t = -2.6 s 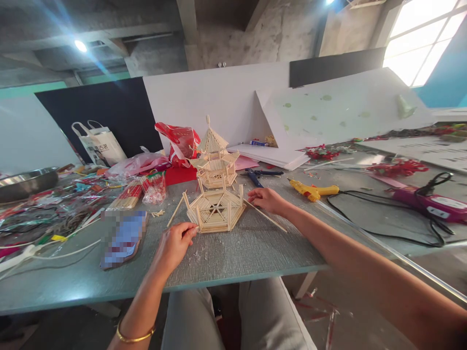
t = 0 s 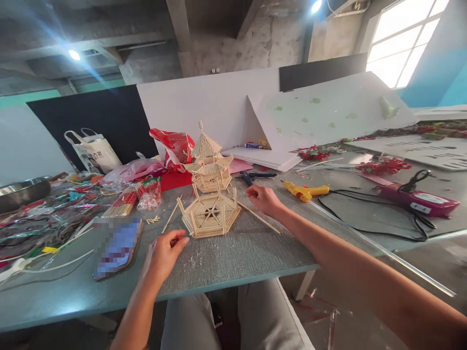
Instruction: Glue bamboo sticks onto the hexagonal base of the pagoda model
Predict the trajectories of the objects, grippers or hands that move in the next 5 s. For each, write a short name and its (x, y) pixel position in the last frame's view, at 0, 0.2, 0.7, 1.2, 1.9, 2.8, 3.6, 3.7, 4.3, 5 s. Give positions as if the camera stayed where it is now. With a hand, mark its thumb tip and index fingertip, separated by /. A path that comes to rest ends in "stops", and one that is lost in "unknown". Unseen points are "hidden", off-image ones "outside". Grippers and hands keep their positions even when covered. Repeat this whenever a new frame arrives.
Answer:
left hand: (187, 237)/(185, 233) (194, 236)/(192, 234) (192, 234)/(194, 235) (194, 234)/(194, 235) (181, 216)/(180, 215) (180, 215)/(178, 215) (173, 215)/(173, 212) (173, 220)/(172, 218) (176, 243)/(175, 239) (206, 248)/(206, 246)
right hand: (252, 197)/(247, 196) (253, 198)/(247, 197) (252, 197)/(247, 196) (250, 202)/(245, 200) (246, 208)/(238, 206) (245, 212)/(238, 210) (245, 206)/(239, 206) (245, 206)/(239, 206) (246, 205)/(241, 206) (245, 209)/(244, 212)

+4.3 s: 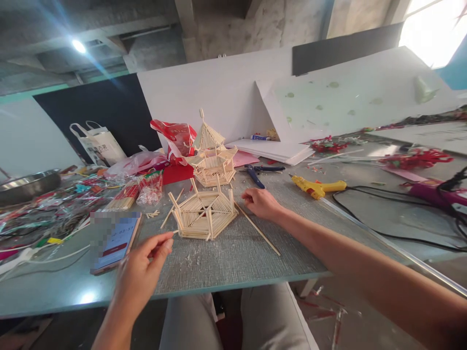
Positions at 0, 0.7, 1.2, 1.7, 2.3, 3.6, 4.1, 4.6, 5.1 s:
long bamboo stick: (258, 228) (258, 228) (267, 217) (264, 191) (218, 259) (217, 235) stops
left hand: (170, 242)/(170, 237) (202, 248)/(203, 245) (162, 256)/(163, 254) (162, 238)/(164, 234) (165, 255)/(172, 253) (164, 241)/(167, 230) stops
right hand: (248, 202)/(244, 202) (247, 206)/(246, 209) (256, 209)/(256, 212) (262, 194)/(257, 193) (204, 264)/(198, 265) (227, 239)/(220, 240) stops

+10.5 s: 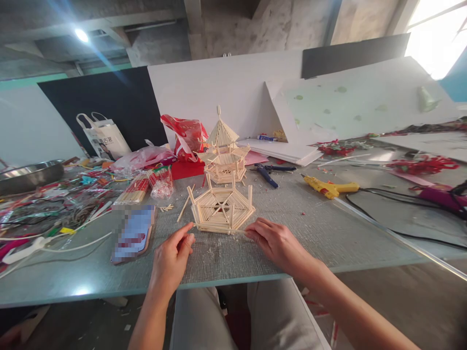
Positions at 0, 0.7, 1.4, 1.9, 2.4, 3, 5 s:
long bamboo stick: (244, 232) (243, 232) (243, 232) (244, 231) (245, 240) (245, 256) (254, 258)
left hand: (192, 236)/(192, 225) (191, 236)/(191, 225) (225, 234)/(225, 221) (226, 233)/(229, 226) (225, 242)/(232, 241) (228, 262)/(233, 267) (253, 262)/(253, 275)
right hand: (251, 233)/(247, 237) (250, 233)/(247, 236) (250, 233)/(247, 236) (251, 234)/(248, 237) (253, 242)/(251, 246) (256, 256)/(254, 260) (275, 171)/(282, 171)

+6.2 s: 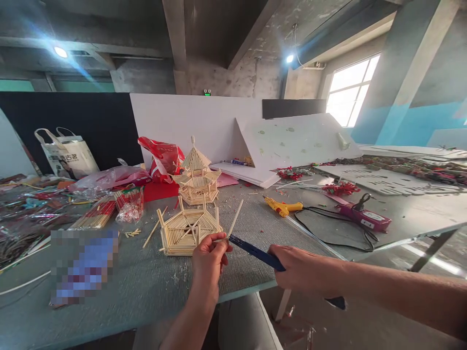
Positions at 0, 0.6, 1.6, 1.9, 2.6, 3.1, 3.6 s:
long bamboo stick: (228, 237) (230, 237) (233, 216) (232, 217) (233, 222) (233, 214) (236, 220)
dark blue cutting pliers: (271, 260) (268, 257) (259, 231) (257, 230) (256, 228) (254, 220) (257, 227)
left hand: (228, 239)/(226, 236) (231, 240)/(226, 234) (227, 228)/(231, 232) (227, 227)/(232, 230) (234, 220)/(235, 222) (235, 212)/(237, 214) (237, 217)/(239, 219)
right hand: (281, 275)/(280, 272) (280, 271)/(279, 270) (254, 246)/(274, 247) (254, 245)/(273, 245) (252, 242)/(270, 240) (252, 232)/(267, 233) (254, 240)/(271, 236)

